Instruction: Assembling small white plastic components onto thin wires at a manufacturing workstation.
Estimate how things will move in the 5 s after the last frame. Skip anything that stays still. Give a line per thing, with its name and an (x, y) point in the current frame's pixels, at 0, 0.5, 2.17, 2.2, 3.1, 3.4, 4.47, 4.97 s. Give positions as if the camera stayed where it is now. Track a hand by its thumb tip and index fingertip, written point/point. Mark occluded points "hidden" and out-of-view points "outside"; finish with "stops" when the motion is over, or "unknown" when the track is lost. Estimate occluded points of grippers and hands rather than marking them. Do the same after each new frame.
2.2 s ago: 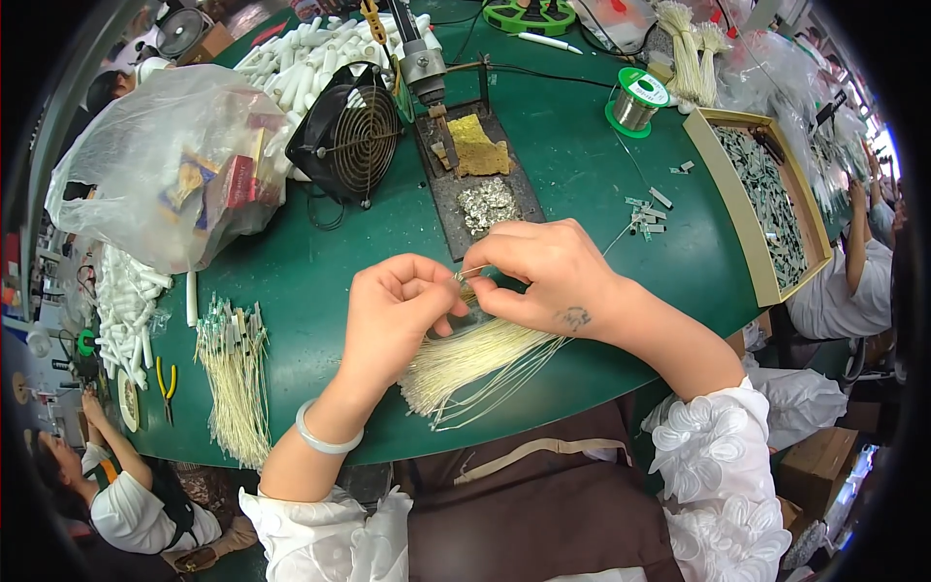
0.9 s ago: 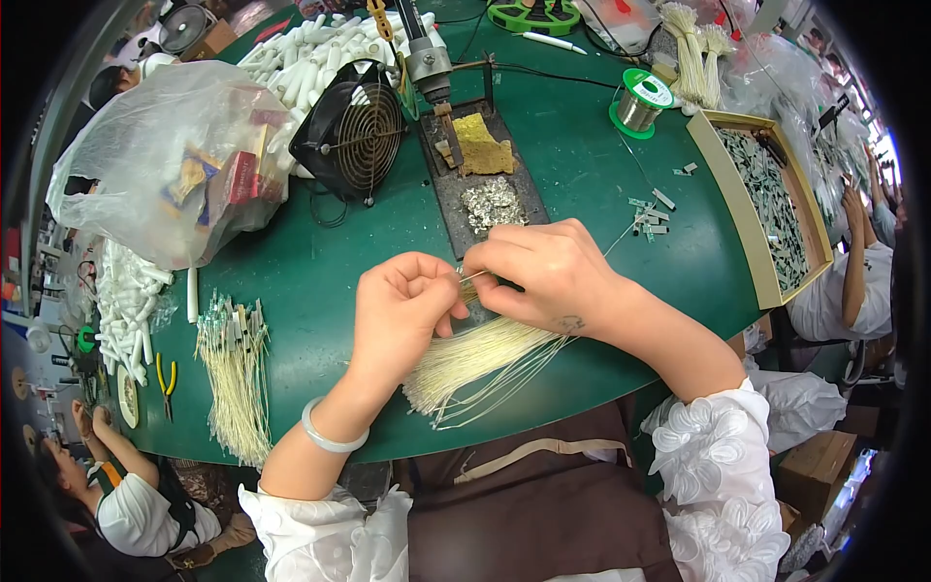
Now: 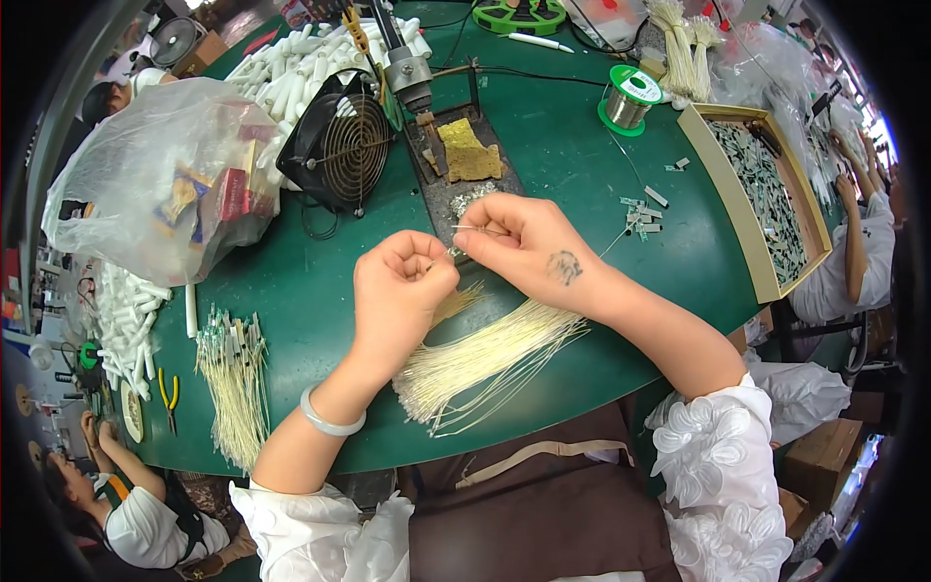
small green circuit board: (452, 253) (447, 211) (445, 189) (444, 189) (396, 242) stops
silver solder wire: (615, 240) (618, 234) (611, 230) (610, 230) (604, 237) (602, 236) stops
left hand: (447, 261)/(445, 261) (440, 223)/(440, 220) (441, 199)/(444, 196) (441, 199)/(444, 196) (387, 251)/(390, 255) stops
right hand: (466, 245)/(476, 243) (476, 213)/(488, 216) (473, 195)/(482, 200) (473, 195)/(482, 200) (455, 296)/(456, 288) (453, 294)/(454, 287) (452, 293)/(454, 286) (450, 314)/(447, 306)

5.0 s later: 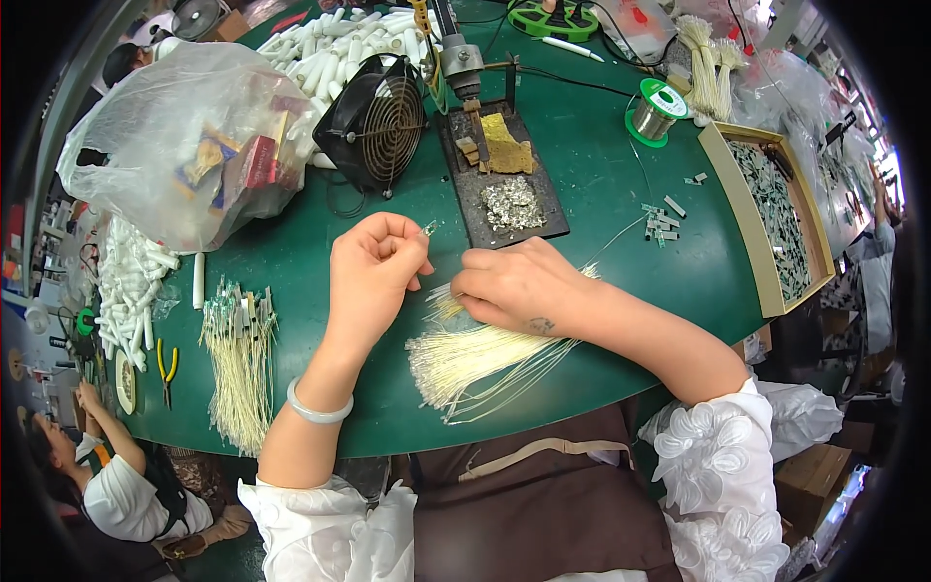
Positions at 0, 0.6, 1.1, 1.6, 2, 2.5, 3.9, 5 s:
small green circuit board: (429, 228) (429, 230) (455, 268) (459, 263) (461, 260) (469, 249) (478, 186) (304, 249)
silver solder wire: (621, 233) (620, 234) (622, 237) (628, 242) (634, 243) (636, 242) (637, 232) (657, 152)
short yellow wire with white tip: hidden hidden (465, 275) (473, 257) (467, 257) (472, 249) (480, 191) hidden
left hand: (422, 236)/(421, 242) (423, 238)/(421, 244) (446, 273)/(445, 274) (450, 270)/(450, 271) (451, 269)/(451, 270) (456, 254)/(457, 254) (471, 190)/(472, 188) (294, 248)/(298, 269)
right hand: (471, 302)/(469, 294) (470, 301)/(472, 294) (482, 272)/(490, 268) (487, 258)/(487, 245) (478, 258)/(481, 259) (484, 245)/(488, 251) (504, 188)/(510, 190) (652, 171)/(660, 169)

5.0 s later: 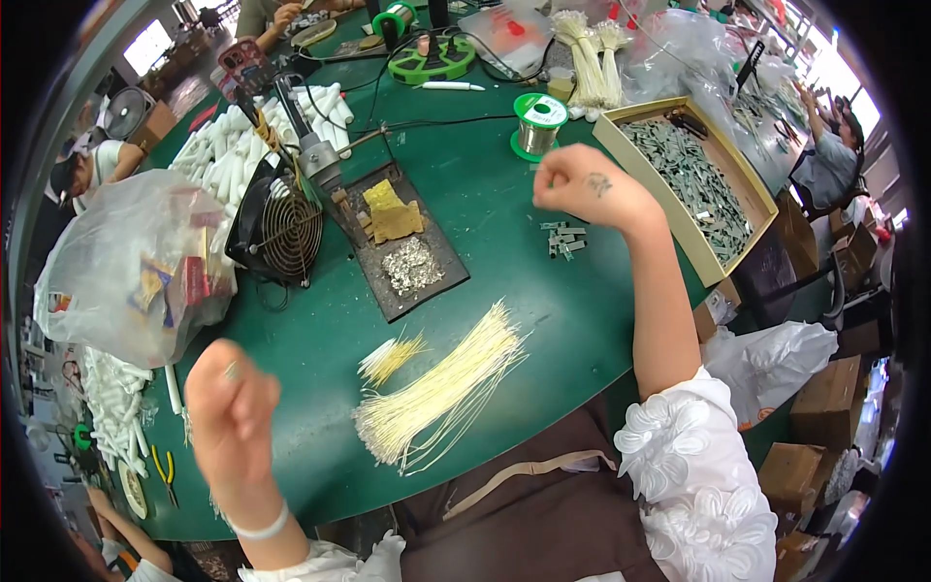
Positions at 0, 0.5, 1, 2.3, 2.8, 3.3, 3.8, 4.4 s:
small green circuit board: (230, 372) (176, 508) (188, 428) hidden hidden hidden hidden hidden
small green circuit board: hidden hidden hidden (414, 322) (412, 336) (405, 335) (398, 332) (401, 323)
silver solder wire: (538, 170) (530, 199) (466, 243) (427, 291) (544, 270) stops
left hand: (221, 374)/(232, 388) (169, 506)/(175, 505) (194, 435)/(193, 435) (397, 346)/(390, 344) (405, 347)/(397, 343) (402, 342)/(395, 339) (396, 341)/(389, 336) (400, 336)/(399, 335)
right hand: (538, 191)/(547, 185) (539, 225)/(550, 219) (478, 247)/(473, 241) (428, 311)/(429, 308) (415, 332)/(415, 332) (410, 325)/(407, 329) (406, 325)/(410, 328) (409, 323)/(414, 323)

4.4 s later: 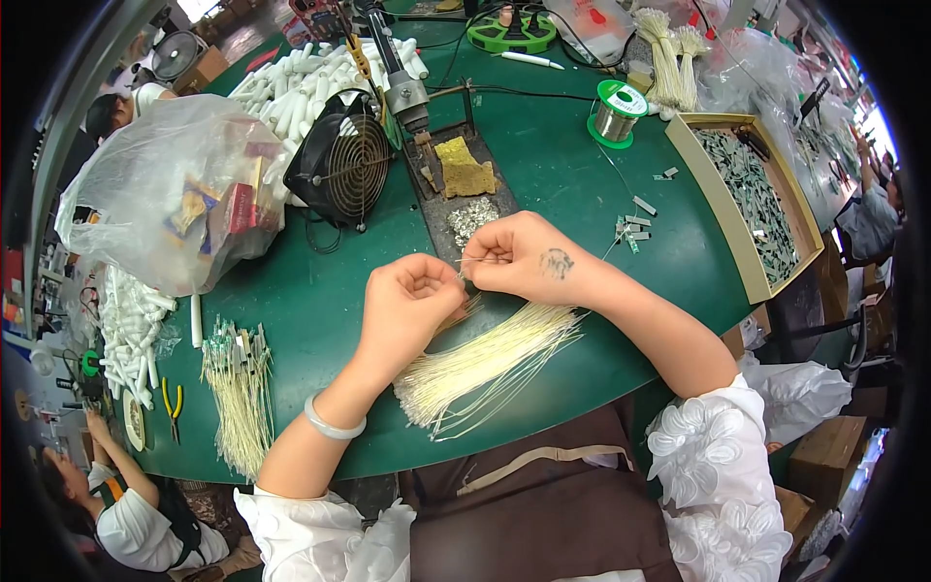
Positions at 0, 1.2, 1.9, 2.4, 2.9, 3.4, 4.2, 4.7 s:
small green circuit board: (463, 275) (447, 215) (449, 205) (449, 204) (441, 208) (450, 202) (416, 236) (395, 260)
silver solder wire: (611, 247) (605, 239) (602, 239) (601, 237) (603, 239) (601, 239) (604, 243) (594, 240)
left hand: (459, 288)/(458, 286) (437, 223)/(441, 224) (440, 217)/(443, 218) stops
right hand: (472, 275)/(476, 277) (469, 219)/(480, 223) (465, 212)/(479, 218) (464, 213)/(477, 218) (465, 216)/(478, 221) (468, 212)/(477, 215) (469, 221)/(479, 229) (464, 355)/(467, 348)

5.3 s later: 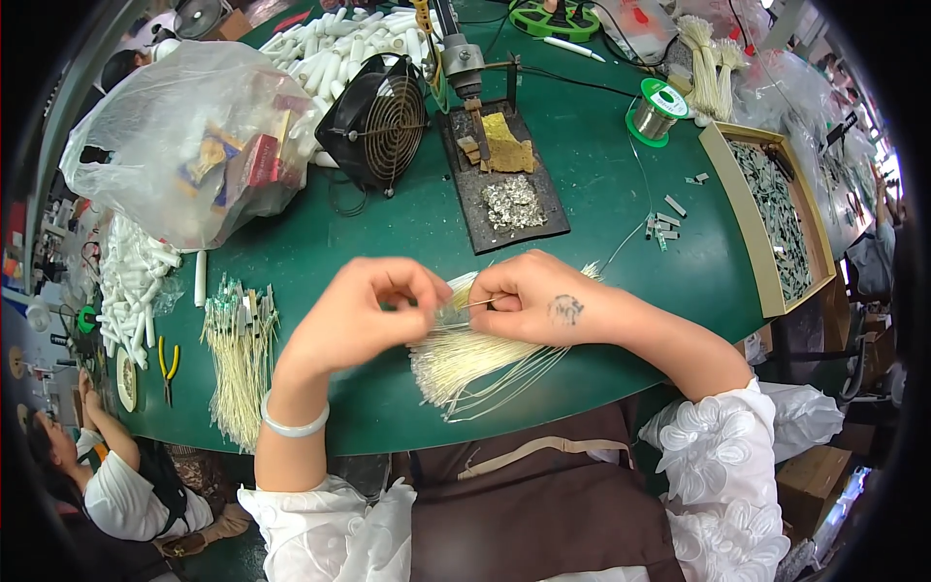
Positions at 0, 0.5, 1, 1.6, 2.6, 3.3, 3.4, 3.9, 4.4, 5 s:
small green circuit board: (444, 313) (384, 367) (482, 311) (470, 284) (479, 268) (474, 266) (476, 262) (479, 254) (481, 212) (485, 186)
silver solder wire: (626, 242) (655, 244) (646, 247) (639, 238) (636, 245) (635, 245) (634, 244) (634, 244) (636, 237) (636, 229)
long cream wire: (458, 324) (442, 324) (446, 339) (415, 328) hidden hidden hidden hidden hidden hidden
left hand: (427, 301)/(424, 303) (366, 374)/(364, 370) (463, 319)/(459, 316) (454, 292)/(456, 294) (475, 275)/(473, 269) (468, 273)/(468, 267) (470, 272)/(470, 267) (475, 266)/(473, 262) (472, 221)/(473, 223) (479, 193)/(478, 191)
right hand: (482, 327)/(486, 318) (529, 289)/(535, 290) (509, 297)/(512, 297) (512, 279)/(505, 265) (501, 275)/(502, 269) (495, 266)/(501, 257) (495, 263)/(500, 255) (494, 250)/(504, 251) (506, 197)/(518, 203) (505, 187)/(514, 191)

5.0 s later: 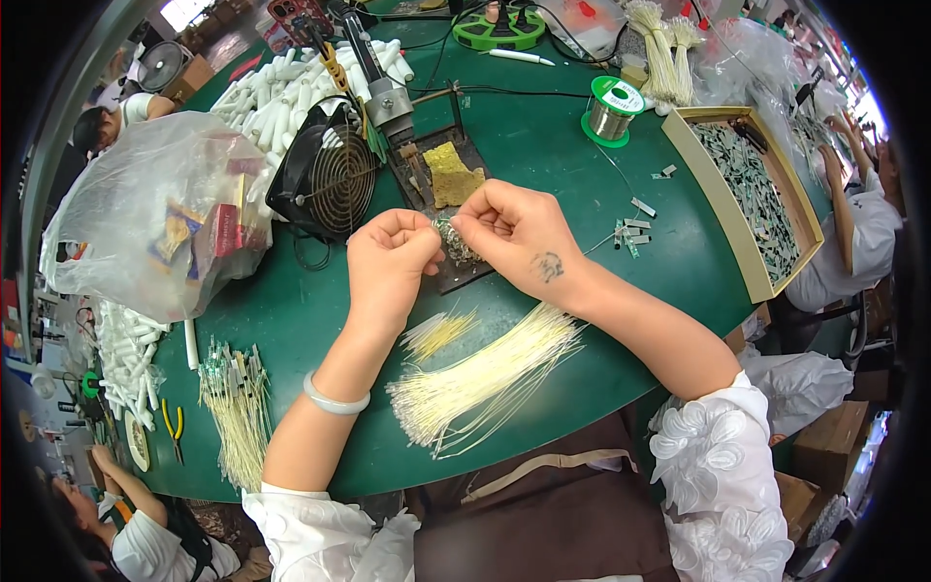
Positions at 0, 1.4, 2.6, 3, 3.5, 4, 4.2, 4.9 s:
small green circuit board: (439, 224) (433, 218) (373, 268) (381, 272) (384, 275) (405, 286) (405, 285) (428, 299)
long cream wire: hidden (386, 369) (345, 418) (346, 418) (350, 410) (355, 404) (355, 404) (364, 401)
short yellow wire with white tip: hidden hidden hidden hidden hidden (426, 316) (425, 306) (436, 295)
left hand: (434, 233)/(433, 230) (429, 228)/(429, 221) (366, 285)/(365, 278) (375, 286)/(374, 281) (380, 286)/(378, 285) (399, 298)/(395, 295) (399, 298)/(397, 297) (418, 312)/(415, 309)
right hand: (458, 224)/(469, 226) (457, 221)/(465, 223) (458, 308)/(453, 299) (449, 314)/(457, 308) (451, 316)/(456, 311) (455, 315)/(459, 307) (452, 314)/(456, 306) (446, 303)/(447, 289)

